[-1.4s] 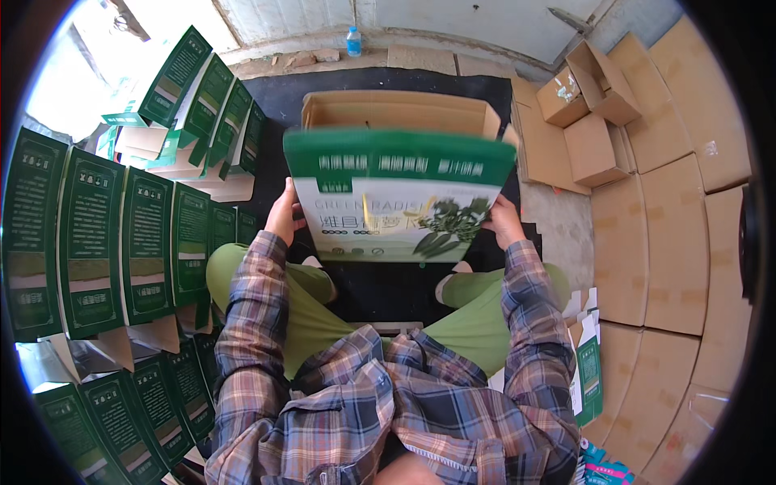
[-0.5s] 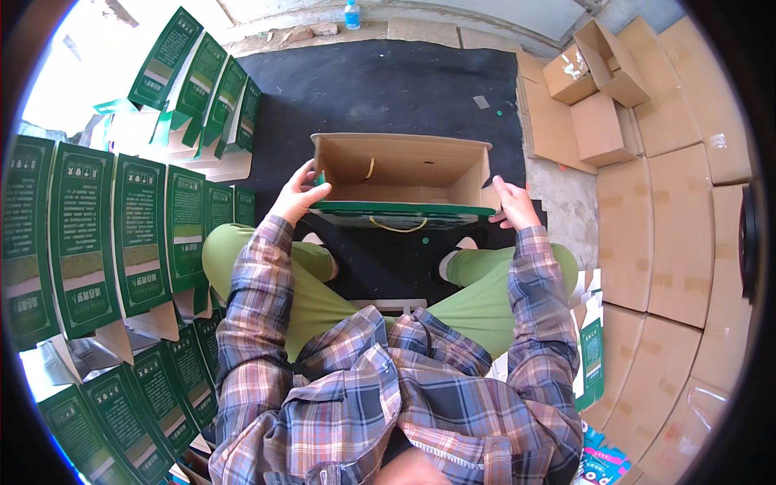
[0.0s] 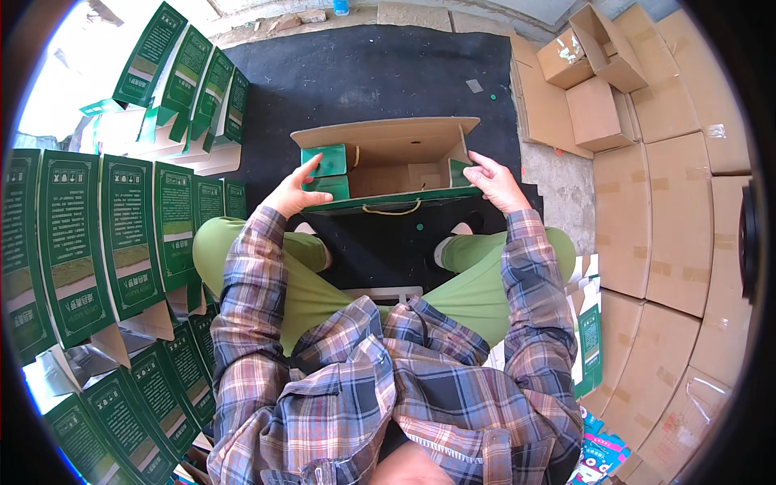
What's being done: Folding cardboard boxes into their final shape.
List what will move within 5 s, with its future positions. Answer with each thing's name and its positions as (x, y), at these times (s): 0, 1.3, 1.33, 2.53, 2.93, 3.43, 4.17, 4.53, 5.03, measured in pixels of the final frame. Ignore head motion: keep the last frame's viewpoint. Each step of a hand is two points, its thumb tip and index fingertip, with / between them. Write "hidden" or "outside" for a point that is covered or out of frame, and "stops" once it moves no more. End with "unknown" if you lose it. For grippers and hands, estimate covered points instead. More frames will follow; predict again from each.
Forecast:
green and white radish gift box: (388, 167) (388, 157) (390, 157) (391, 165) (381, 142) hidden hidden hidden hidden
left hand: (330, 196)/(320, 152) (345, 200)/(347, 161) (345, 199)/(348, 161) (364, 212)/(360, 174) (356, 176)/(334, 152) unknown
right hand: (468, 165)/(469, 156) (447, 188)/(439, 150) (448, 188)/(440, 150) (456, 186)/(455, 140) (513, 136)/(521, 113) (503, 132)/(505, 118) (491, 147)/(493, 132) (497, 144)/(499, 131) (570, 168)/(571, 159)

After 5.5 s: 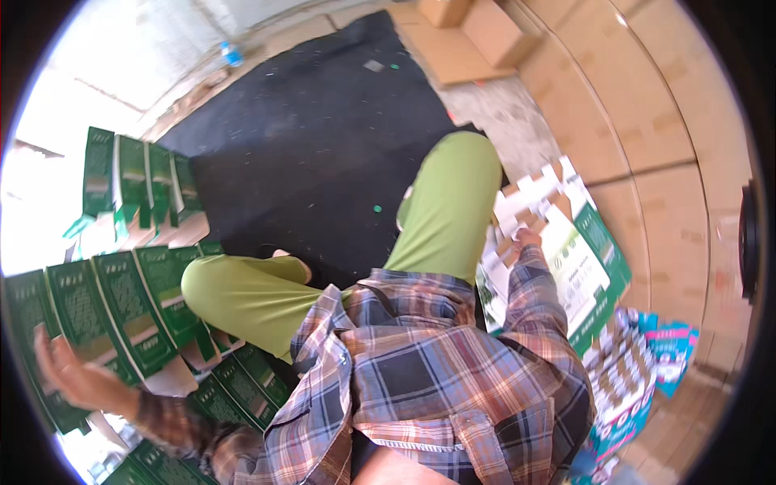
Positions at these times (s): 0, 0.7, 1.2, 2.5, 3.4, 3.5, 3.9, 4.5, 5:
green and white radish gift box: (576, 267) (564, 284) (588, 262) (317, 167) (288, 178) (278, 171) (275, 168) (304, 171) (290, 174)
right hand: (516, 228)/(518, 225) (499, 259)/(487, 260) (592, 266)/(585, 259) (452, 85)/(442, 91) (402, 107)/(408, 63) (409, 108)/(407, 66) (417, 122)/(405, 83) (431, 133)/(420, 92) (391, 137)/(388, 124)

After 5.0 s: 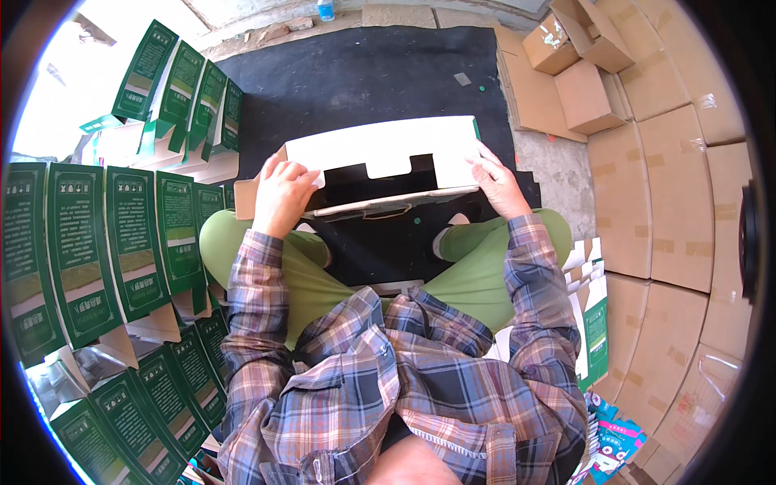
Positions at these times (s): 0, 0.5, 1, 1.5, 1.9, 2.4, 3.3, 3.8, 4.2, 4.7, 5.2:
green and white radish gift box: (382, 167) (382, 167) (387, 162) (385, 166) (397, 194) (386, 147) (391, 163) (383, 163) (385, 166) (389, 171) (392, 165)
left hand: (312, 184)/(317, 168) (333, 204)/(309, 159) (353, 199)/(345, 168) (343, 195)/(327, 165) (295, 160)/(316, 168) (275, 161)/(289, 159) (337, 185)/(322, 148) (347, 181)/(337, 143) (312, 190)/(291, 146) (336, 208)/(319, 147) (336, 183)/(321, 154)
right hand: (473, 168)/(468, 152) (472, 164)/(466, 155) (448, 187)/(449, 147) (458, 173)/(466, 141) (483, 155)/(473, 168) (499, 138)/(487, 145) (491, 150)/(485, 167) (476, 169)/(478, 152) (463, 174)/(471, 141) (452, 173)/(467, 135) (459, 149)/(463, 139)

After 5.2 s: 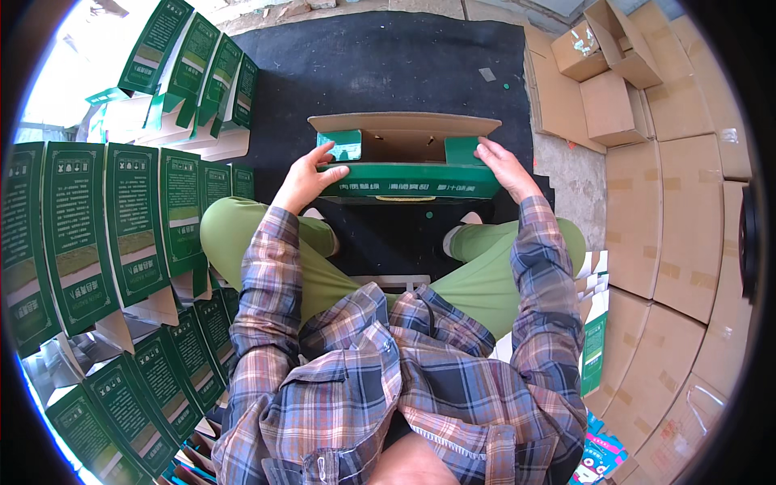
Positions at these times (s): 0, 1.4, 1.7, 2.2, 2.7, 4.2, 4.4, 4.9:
green and white radish gift box: (406, 158) (418, 154) (412, 158) (339, 7) hidden hidden hidden hidden
stack of folded green boxes: (139, 394) (139, 394) (139, 394) (139, 394) (139, 394) (139, 394) (139, 394) (163, 388)
left hand: (347, 172)/(333, 141) (370, 199)/(372, 162) (383, 199)/(367, 165) (165, 199)/(132, 126) unknown
right hand: (476, 147)/(480, 136) (472, 188)/(466, 146) (482, 154)/(499, 118) (524, 115)/(524, 105) (501, 109)/(501, 98) (493, 123)/(492, 113) (506, 117)/(505, 109) (526, 130)/(525, 122)

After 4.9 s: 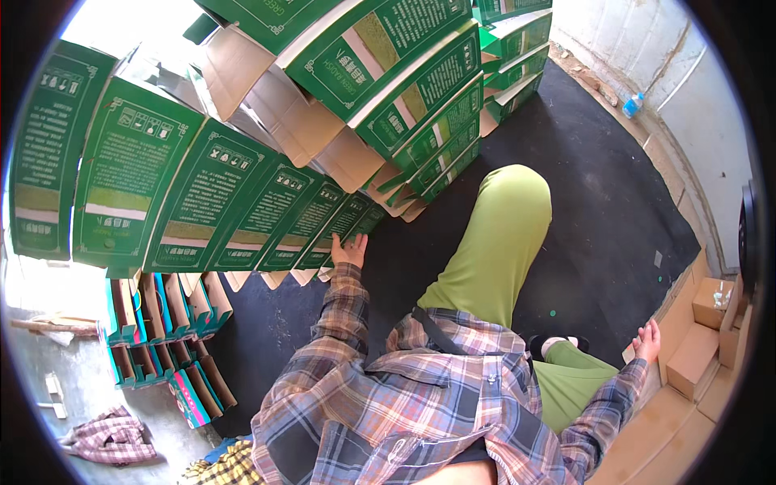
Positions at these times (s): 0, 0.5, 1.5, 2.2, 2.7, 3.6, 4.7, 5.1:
green and white radish gift box: hidden hidden hidden hidden hidden (515, 455) (497, 474) outside
stack of folded green boxes: (382, 91) (382, 91) (382, 91) (367, 120) (344, 88) (442, 73) stops
stack of folded green boxes: (218, 206) (216, 212) (206, 196) (286, 205) stops
left hand: (333, 227)/(343, 235) (332, 228)/(338, 224) (323, 206)/(329, 201) (461, 186)/(455, 160) (429, 144)/(423, 128) (460, 148)/(459, 137) (535, 269)/(551, 262) (544, 276)/(561, 268)
right hand: (650, 323)/(652, 317) (651, 327)/(654, 322) (639, 329)/(643, 322) (635, 334)/(638, 329) (632, 336)/(634, 331) (630, 403)/(633, 399) (470, 456)/(470, 449) (518, 477)/(518, 470)

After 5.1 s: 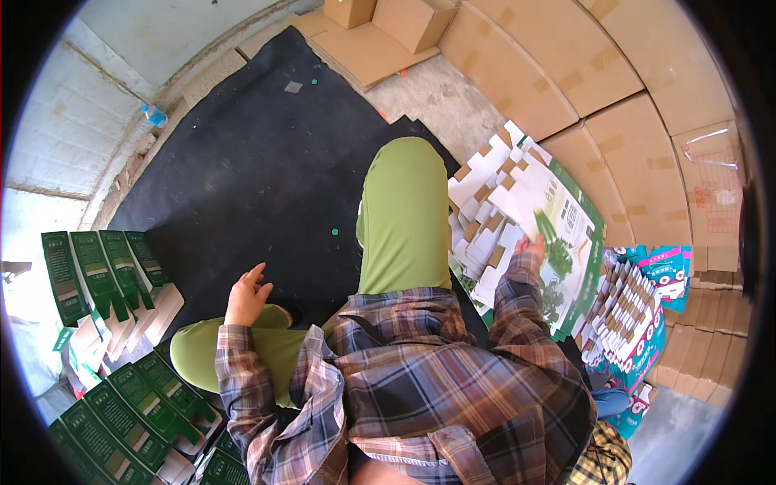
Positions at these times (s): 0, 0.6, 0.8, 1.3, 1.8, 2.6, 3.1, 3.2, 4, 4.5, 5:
green and white radish gift box: (552, 236) (323, 145) (259, 218) (230, 237) (228, 236) (197, 253) (228, 244) (225, 245) (223, 248) (227, 243) (234, 240)
left hand: (268, 284)/(262, 261) (206, 268)/(183, 251) (164, 296)/(144, 278) (178, 284)/(173, 278) (195, 287)/(188, 281) (165, 297)/(132, 282) (223, 289)/(211, 274) (226, 291)/(211, 271) (192, 316)/(170, 288) (225, 277)/(210, 256) (254, 278)/(231, 260)
right hand: (543, 230)/(536, 229) (496, 128)/(471, 123) (421, 104)/(394, 113) (326, 109)/(335, 104) (301, 139)/(310, 92) (328, 157)/(307, 126) (331, 159)/(312, 127) (322, 160)/(307, 128) (302, 184)/(292, 171) (296, 207)/(272, 177) (308, 221)/(284, 197)

